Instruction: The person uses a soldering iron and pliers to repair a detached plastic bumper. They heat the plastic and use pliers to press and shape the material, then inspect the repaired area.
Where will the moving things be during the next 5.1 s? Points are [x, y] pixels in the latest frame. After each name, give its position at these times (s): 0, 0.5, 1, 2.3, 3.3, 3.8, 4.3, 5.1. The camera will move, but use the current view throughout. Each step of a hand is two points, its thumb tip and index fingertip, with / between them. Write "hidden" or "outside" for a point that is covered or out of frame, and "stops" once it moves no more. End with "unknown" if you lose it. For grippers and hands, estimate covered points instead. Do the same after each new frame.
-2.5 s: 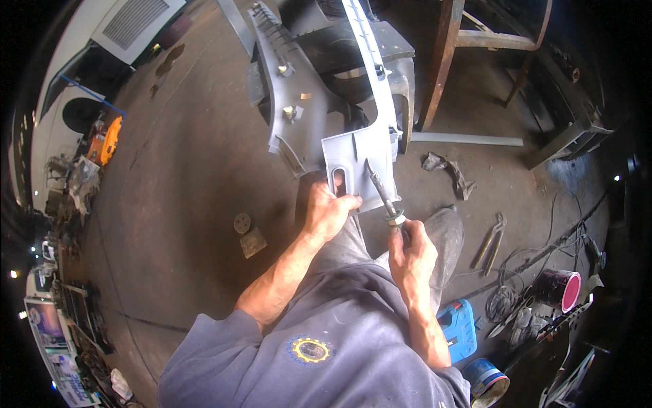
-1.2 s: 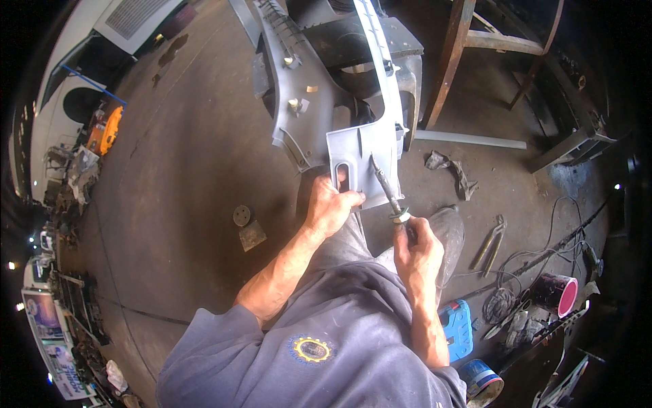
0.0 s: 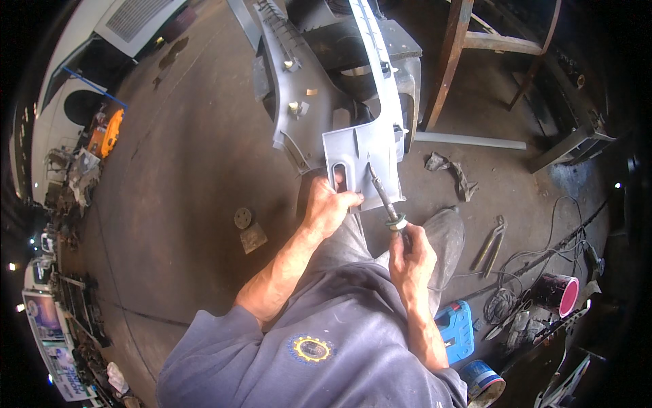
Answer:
soldering iron: [394, 215] [394, 214] [394, 215] [396, 211] [396, 211] [397, 211] [397, 215] [402, 227]
right hand: [396, 233]/[404, 225] [397, 231]/[403, 226] [398, 233]/[404, 228] [399, 229]/[404, 224] [399, 229]/[404, 224] [400, 228]/[404, 224] [400, 233]/[405, 228] [408, 246]/[412, 238]

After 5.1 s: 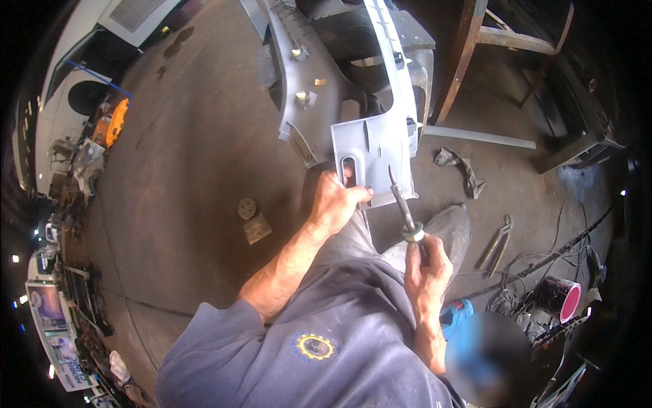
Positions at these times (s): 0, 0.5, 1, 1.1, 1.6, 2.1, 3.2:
light grey plastic trim panel: [398, 108] [394, 103] [383, 116] [377, 111] [378, 103] [396, 107] [382, 101]
soldering iron: [410, 224] [468, 235] [487, 226] [487, 219] [493, 205] stops
dark-handled scraper knife: hidden hidden hidden hidden hidden [467, 195] [387, 174]
left hand: [367, 190]/[366, 187] [364, 181]/[365, 163] [351, 163]/[360, 148] [344, 156]/[354, 142] [344, 155]/[338, 122] [374, 158]/[365, 146] [358, 161]/[359, 149]
right hand: [414, 244]/[419, 236] [466, 247]/[464, 245] [482, 225]/[482, 228] [480, 221]/[483, 225] [488, 209]/[492, 213] [458, 207]/[466, 197] [395, 195]/[395, 173]

